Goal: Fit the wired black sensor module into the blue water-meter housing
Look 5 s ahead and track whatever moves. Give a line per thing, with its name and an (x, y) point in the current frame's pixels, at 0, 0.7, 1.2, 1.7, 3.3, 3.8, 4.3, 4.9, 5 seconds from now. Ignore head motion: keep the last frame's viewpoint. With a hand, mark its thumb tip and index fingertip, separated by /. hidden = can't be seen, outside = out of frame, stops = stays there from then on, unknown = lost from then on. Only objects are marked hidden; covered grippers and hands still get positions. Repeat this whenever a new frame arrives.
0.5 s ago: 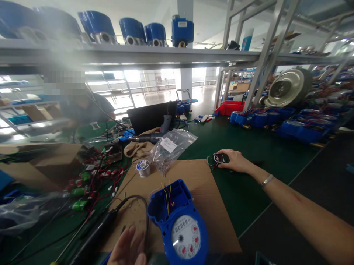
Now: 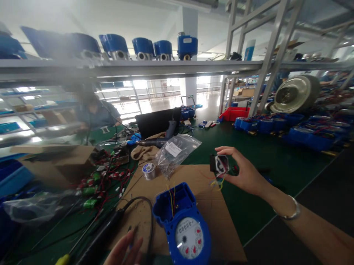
wired black sensor module: (220, 164) (180, 164) (185, 164) stops
right hand: (220, 171)/(218, 155) (185, 157)/(174, 162) (184, 162)/(180, 163) (180, 168)/(179, 158) (183, 163)/(183, 159) unknown

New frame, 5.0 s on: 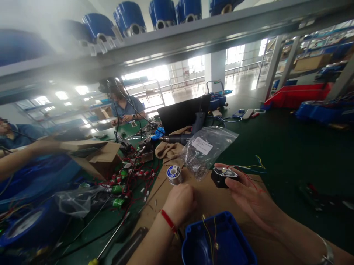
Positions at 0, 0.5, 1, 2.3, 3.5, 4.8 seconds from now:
wired black sensor module: (225, 177) (220, 182) (217, 186) (225, 187) (219, 191) (222, 186)
left hand: (196, 202)/(190, 204) (190, 190)/(195, 189) (206, 183)/(204, 188) (155, 193)/(155, 196) (204, 187)/(206, 191) (218, 198)/(214, 177)
right hand: (227, 177)/(220, 166) (228, 181)/(219, 171) (225, 188)/(214, 171) (235, 182)/(221, 174) (226, 184)/(212, 185) (223, 200)/(218, 177)

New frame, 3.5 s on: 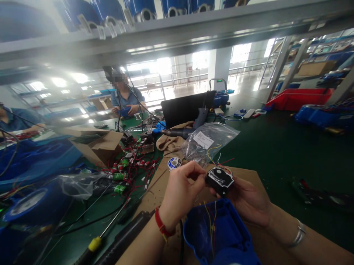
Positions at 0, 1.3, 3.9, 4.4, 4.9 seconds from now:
wired black sensor module: (220, 180) (223, 176) hidden (230, 173) (227, 179)
left hand: (206, 176)/(207, 179) (218, 186)/(216, 167) (88, 201)/(80, 201) (90, 193)/(88, 192) (135, 190)/(132, 183)
right hand: (227, 174)/(213, 175) (224, 187)/(220, 167) unknown

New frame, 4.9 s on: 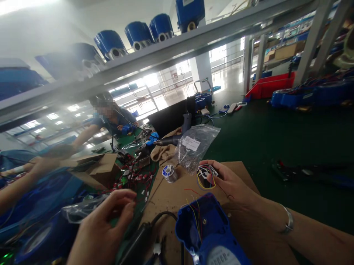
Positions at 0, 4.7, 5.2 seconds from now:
blue water-meter housing: (209, 234) (209, 236) (209, 226)
wired black sensor module: (206, 176) (190, 190) (190, 190)
right hand: (205, 172)/(200, 164) (230, 246)/(227, 258) (227, 244)/(214, 225)

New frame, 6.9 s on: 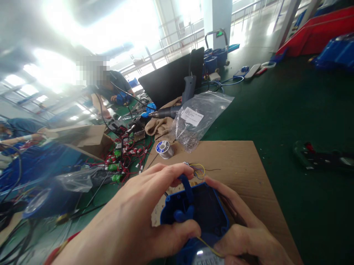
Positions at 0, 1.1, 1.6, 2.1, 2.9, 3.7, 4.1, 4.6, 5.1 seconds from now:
blue water-meter housing: (202, 228) (200, 237) (197, 229) (200, 232) (202, 231) (199, 228) (198, 232) hidden hidden
wired black sensor module: (188, 166) (188, 166) (188, 166) (188, 166) (188, 166) (188, 166) (188, 166) (182, 170) (192, 216)
blue-handled cutting pliers: (186, 203) (168, 213) hidden hidden (183, 200) hidden hidden hidden hidden
left hand: (196, 224)/(194, 179) (187, 233)/(175, 186) unknown
right hand: (222, 263)/(207, 248) (226, 256)/outside (226, 257)/(222, 263) (223, 250)/(219, 259) (224, 256)/(220, 264) (223, 254)/(223, 262) (226, 251)/(221, 259) unknown

